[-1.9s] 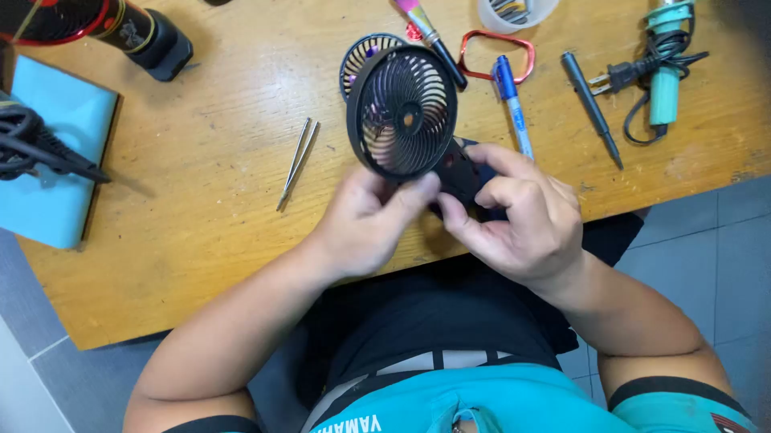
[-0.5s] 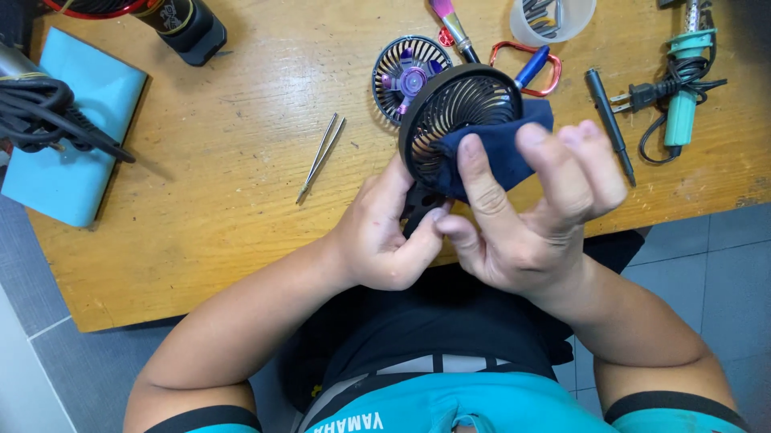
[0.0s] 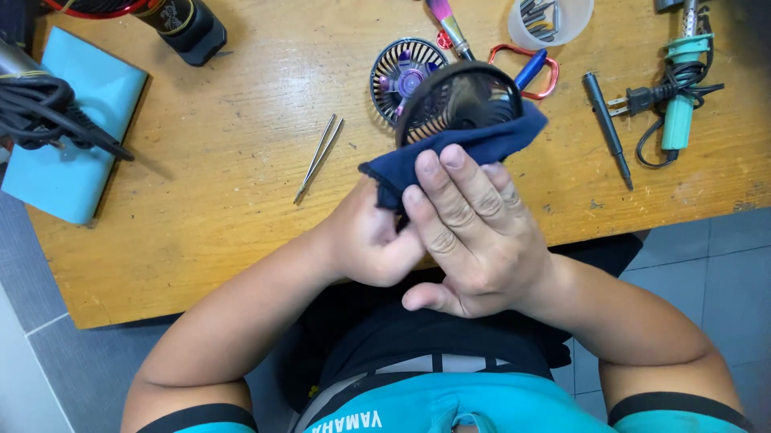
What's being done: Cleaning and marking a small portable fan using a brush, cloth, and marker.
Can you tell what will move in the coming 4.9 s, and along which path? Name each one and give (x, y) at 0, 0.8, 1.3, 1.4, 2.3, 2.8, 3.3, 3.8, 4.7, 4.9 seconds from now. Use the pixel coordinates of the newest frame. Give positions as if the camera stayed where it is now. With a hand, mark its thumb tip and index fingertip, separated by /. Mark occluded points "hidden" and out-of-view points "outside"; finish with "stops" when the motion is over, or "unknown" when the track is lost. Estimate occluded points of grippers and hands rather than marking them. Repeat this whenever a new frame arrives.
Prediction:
black fan grille cover with handle: (455, 114) (455, 117) (426, 108) (429, 98) (422, 178) (422, 136) (345, 122) (365, 115) (414, 180) (417, 161)
dark blue cloth: (464, 147) (483, 132) (459, 106) (449, 128) (434, 229) (424, 197) (387, 213) (397, 174) (431, 166) (399, 187)
left hand: (425, 219)/(456, 182) (415, 223)/(429, 197) (402, 210)/(441, 142) (383, 187)/(442, 138) (398, 198)/(438, 180) (379, 139)/(385, 56) (296, 140)/(343, 39) (314, 118)/(377, 45) (393, 148)/(451, 119) (366, 130)/(453, 129)
right hand: (402, 301)/(407, 187) (422, 273)/(418, 186) (408, 233)/(440, 132) (383, 247)/(391, 167) (416, 239)/(410, 227) (432, 212)/(427, 175) (408, 217)/(401, 201) (422, 183)/(422, 169) (448, 149)/(451, 136) (399, 204)/(400, 191)

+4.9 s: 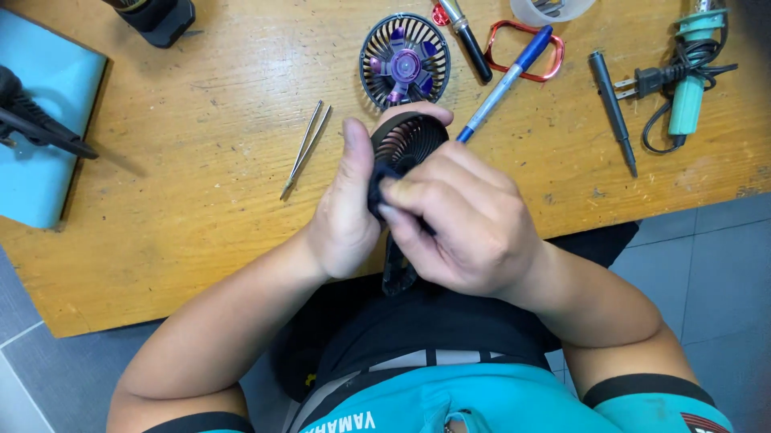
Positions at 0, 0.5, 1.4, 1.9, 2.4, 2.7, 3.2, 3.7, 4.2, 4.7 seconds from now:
black fan grille cover with handle: (405, 156) (383, 166) (401, 150) (363, 165) (364, 173) (404, 171) (398, 181) (415, 185) (406, 177) (426, 190)
dark blue cloth: (385, 186) (414, 174) (394, 176) (489, 95) (435, 183) (504, 96) (494, 128) (455, 160) (446, 167) (462, 141)
left hand: (345, 123)/(445, 116) (310, 140)/(410, 89) (358, 151)/(449, 96) (351, 153)/(370, 57) (353, 159)/(372, 57) (402, 147)/(412, 91) (385, 165)/(399, 131) (431, 187)/(436, 166) (396, 152)/(403, 148) (419, 163)/(421, 159)
right hand: (386, 204)/(386, 191) (423, 176)/(423, 177) (390, 196)/(406, 194) (527, 103)/(539, 86) (466, 219)/(479, 194) (589, 143)/(571, 113) (558, 157)/(570, 130) (440, 208)/(447, 193) (455, 181)/(454, 146) (462, 152)/(462, 136)

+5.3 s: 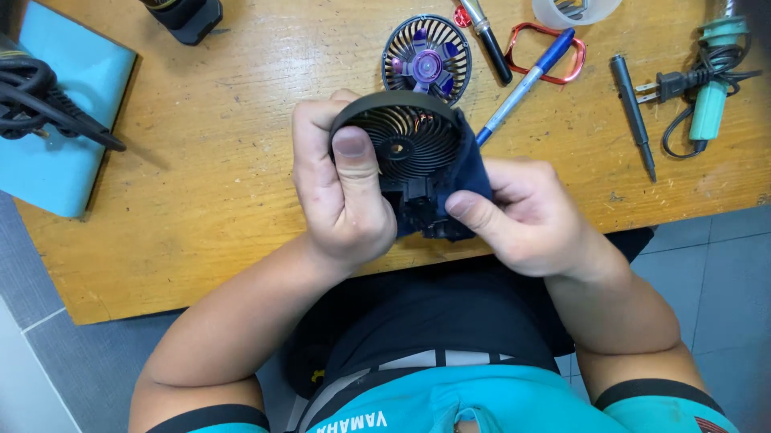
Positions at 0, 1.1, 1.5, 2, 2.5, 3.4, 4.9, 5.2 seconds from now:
black fan grille cover with handle: (399, 154) (426, 78) (416, 73) (431, 63) (425, 57) (423, 95) (472, 189) (478, 64)
dark blue cloth: (464, 180) (496, 196) (525, 140) (538, 108) (539, 95) (518, 126) (642, 234) (613, 136)
left hand: (360, 132)/(371, 127) (427, 95)/(382, 40) (411, 85)/(385, 53) (427, 76)/(394, 38) (427, 68)/(397, 26) (418, 113)/(390, 81) (465, 153)/(453, 147) (484, 199)/(503, 138)
right hand: (454, 206)/(450, 217) (482, 153)/(481, 160) (487, 114)/(471, 106) (492, 85)/(483, 71) (490, 81)/(483, 68) (495, 134)/(494, 136) (552, 203)/(518, 208) (537, 116)/(519, 137)

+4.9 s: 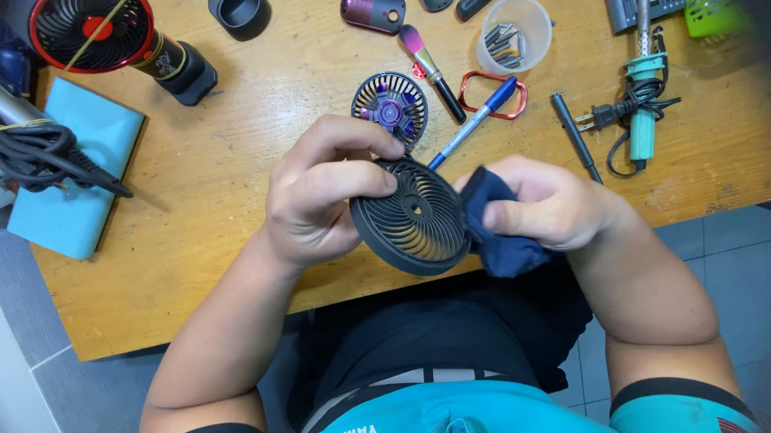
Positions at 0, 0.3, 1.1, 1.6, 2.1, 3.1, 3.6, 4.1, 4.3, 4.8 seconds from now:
black fan grille cover with handle: (413, 212) (419, 118) (427, 163) (311, 62) (412, 100) (444, 117) (446, 115) (435, 105) (434, 104) (411, 92)
dark blue cloth: (496, 229) (476, 163) (510, 122) (555, 90) (608, 53) stops
pink-bristled brush with black handle: (432, 73) (432, 73) (432, 73) (432, 73) (465, 89) (546, 129) (523, 143) (470, 152) (463, 178) (477, 137)
left hand: (408, 185)/(392, 180) (435, 222)/(448, 173) (405, 241)/(433, 174) (331, 129)/(343, 99) (405, 184)/(419, 133) (418, 188)/(422, 155) (416, 179)/(421, 144) (409, 170)/(416, 142) (411, 169)/(419, 142) (395, 162)/(404, 125)
right hand: (488, 223)/(467, 229) (471, 154)/(464, 171) (511, 138)/(503, 75) (515, 49)/(552, 77) (455, 88)/(467, 45) (558, 162)/(576, 113) (515, 139)/(530, 127) (448, 162)/(464, 151) (449, 201)/(460, 174) (466, 162)/(472, 145)

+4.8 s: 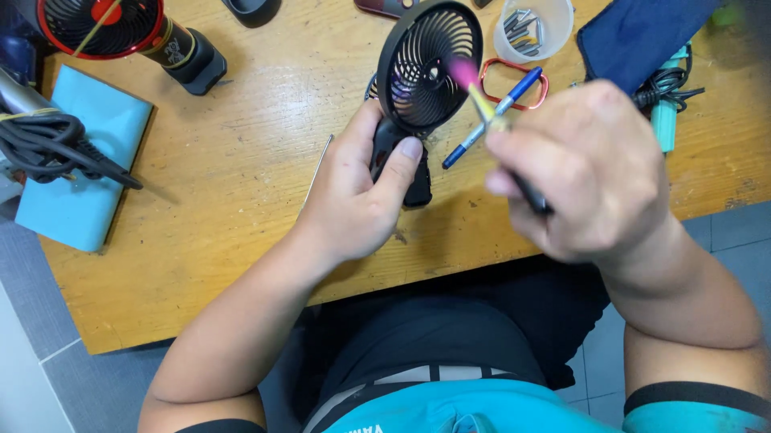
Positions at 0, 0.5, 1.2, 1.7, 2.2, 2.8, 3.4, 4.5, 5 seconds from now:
black fan grille cover with handle: (429, 77) (425, 77) (432, 103) (429, 151) (454, 135) (455, 114) (468, 77) (462, 69) (372, 44)
pink-bristled brush with black handle: (496, 125) (472, 133) (501, 162) (480, 173) (464, 187) (542, 132) (574, 84) (535, 113) (554, 112)
left hand: (410, 151)/(420, 112) (413, 151)/(428, 114) (388, 152)/(417, 144) (384, 175)/(389, 195) (411, 171)/(416, 185) (413, 165)/(424, 174) (428, 145)/(370, 48) (419, 133)/(364, 49) (351, 105)/(379, 70)
right hand: (486, 151)/(494, 133) (464, 159)/(469, 146) (493, 191)/(503, 189) (489, 196)/(481, 187) (468, 208)/(472, 189) (542, 141)/(557, 121) (574, 83)/(593, 75) (524, 117)/(538, 107) (540, 176)/(542, 120)

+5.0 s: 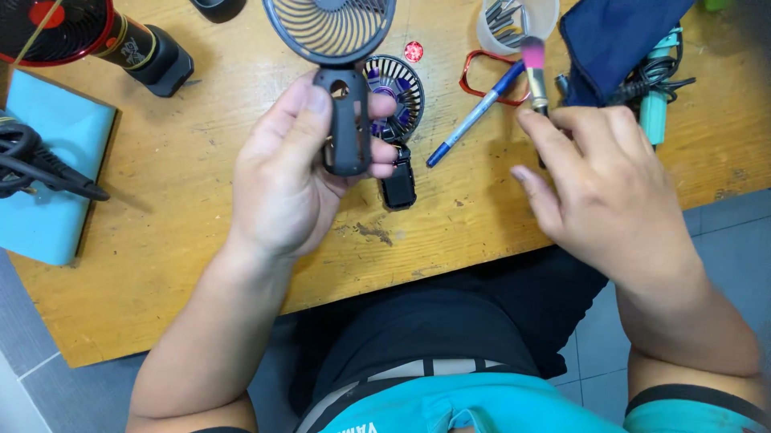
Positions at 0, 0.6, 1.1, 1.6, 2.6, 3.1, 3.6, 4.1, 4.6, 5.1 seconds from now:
black fan grille cover with handle: (334, 30) (368, 87) (393, 120) (412, 127) (405, 135) (404, 136) (404, 136) (404, 135) (406, 135) (413, 132)
pink-bristled brush with black handle: (537, 96) (519, 121) stops
left hand: (314, 99)/(346, 58) (383, 162)/(393, 137) (371, 177)/(346, 91) (369, 96)/(371, 111) (359, 111)/(368, 116) (351, 109)/(391, 90) (353, 112)/(375, 116) (362, 113)/(364, 124) (375, 117)/(383, 101) (363, 104)/(369, 119)
right hand: (524, 165)/(525, 105) (406, 219)/(466, 143) (421, 215)/(460, 186) (428, 248)/(455, 221) (422, 238)/(465, 194) (423, 237)/(464, 195) (421, 235)/(464, 193) (422, 235)/(463, 192) (421, 235)/(458, 193) (423, 230)/(457, 190)

